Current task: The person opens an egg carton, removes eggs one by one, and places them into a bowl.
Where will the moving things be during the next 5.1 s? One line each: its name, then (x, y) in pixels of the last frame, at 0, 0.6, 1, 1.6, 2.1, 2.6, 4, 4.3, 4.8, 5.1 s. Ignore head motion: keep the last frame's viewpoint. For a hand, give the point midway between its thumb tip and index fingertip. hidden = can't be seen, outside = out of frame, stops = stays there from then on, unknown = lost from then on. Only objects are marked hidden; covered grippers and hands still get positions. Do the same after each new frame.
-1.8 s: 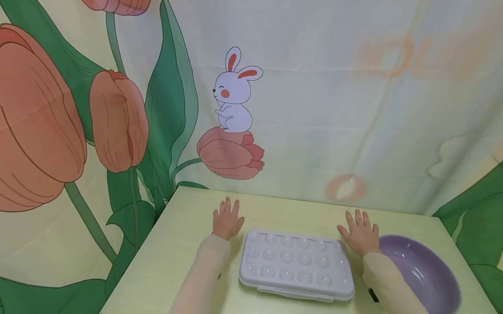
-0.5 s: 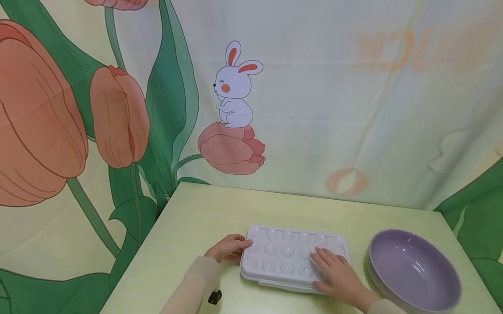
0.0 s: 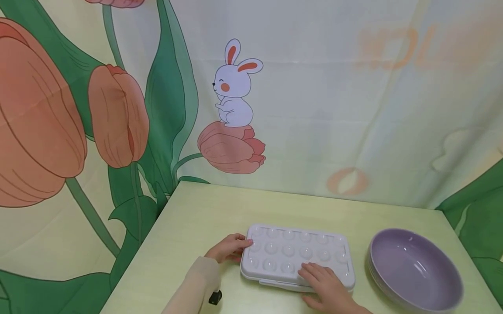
left hand: (246, 232) (245, 232) (245, 232) (246, 232) (246, 232) (247, 231) (237, 242) (238, 248) (238, 247) (239, 240)
right hand: (291, 269) (272, 267) (265, 259) (263, 257) (263, 257) (263, 260) (318, 267) (322, 269) (319, 268) (324, 262)

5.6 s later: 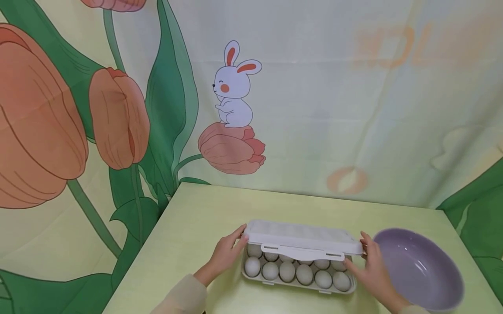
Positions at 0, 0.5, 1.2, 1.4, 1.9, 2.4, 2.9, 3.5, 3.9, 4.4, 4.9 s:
white plastic egg carton with hinged lid: (299, 255) (299, 249) (300, 239) (299, 237) (299, 233) (298, 235) stops
white egg: hidden (337, 246) (337, 246) (337, 246) (337, 246) (337, 246) (337, 246) (333, 245) (332, 244) (342, 231) (378, 232)
left hand: (241, 222) (242, 206) (246, 198) (248, 202) (247, 210) (249, 210) (245, 221) (244, 230) stops
right hand: (336, 236) (344, 212) (352, 200) (351, 200) (344, 206) (342, 210) (323, 221) (318, 232) (318, 233) (327, 223) (357, 218)

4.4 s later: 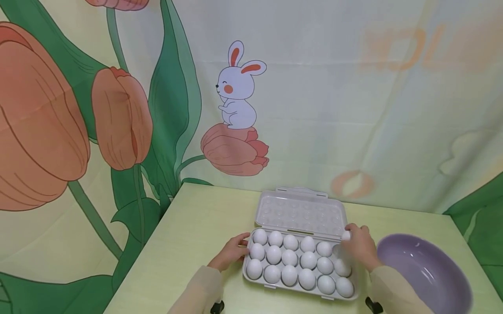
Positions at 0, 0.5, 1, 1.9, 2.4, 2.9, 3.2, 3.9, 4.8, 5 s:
white egg: (347, 235) (384, 237) (391, 259) (387, 268) (390, 270) stops
right hand: (330, 227) (362, 223) (367, 245) (363, 249) (366, 248) (369, 251) (371, 250) (350, 226) (326, 253) (326, 253)

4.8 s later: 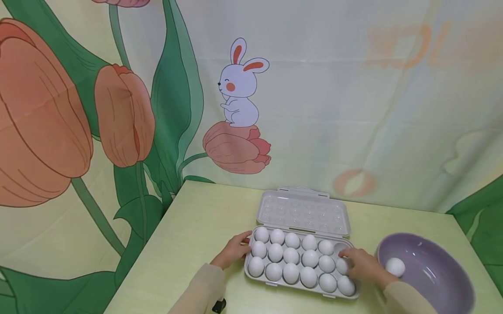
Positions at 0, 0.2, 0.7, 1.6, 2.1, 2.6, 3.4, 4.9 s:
white egg: (343, 265) (343, 265) (343, 265) (370, 234) (397, 237) (411, 253) (417, 268) (409, 266)
right hand: (327, 252) (327, 252) (327, 252) (348, 223) (372, 223) (385, 240) (390, 252) (385, 230)

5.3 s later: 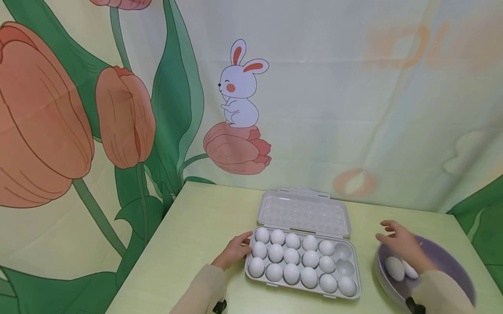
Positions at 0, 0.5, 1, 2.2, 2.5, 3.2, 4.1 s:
white egg: (347, 286) (347, 286) (345, 285) (346, 274) (354, 261) (398, 242) hidden
right hand: (357, 221) (331, 244) (326, 267) (328, 261) (332, 249) (373, 227) unknown

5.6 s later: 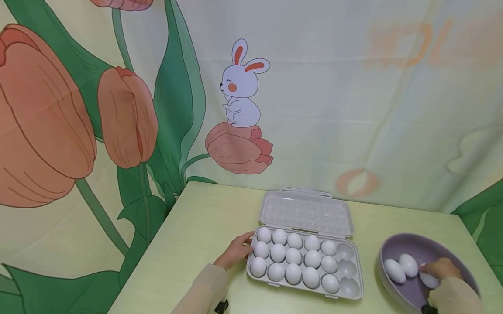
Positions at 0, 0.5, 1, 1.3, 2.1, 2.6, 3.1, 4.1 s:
white egg: (330, 283) (330, 283) (330, 283) (330, 283) (330, 283) (327, 282) (325, 282) (338, 263)

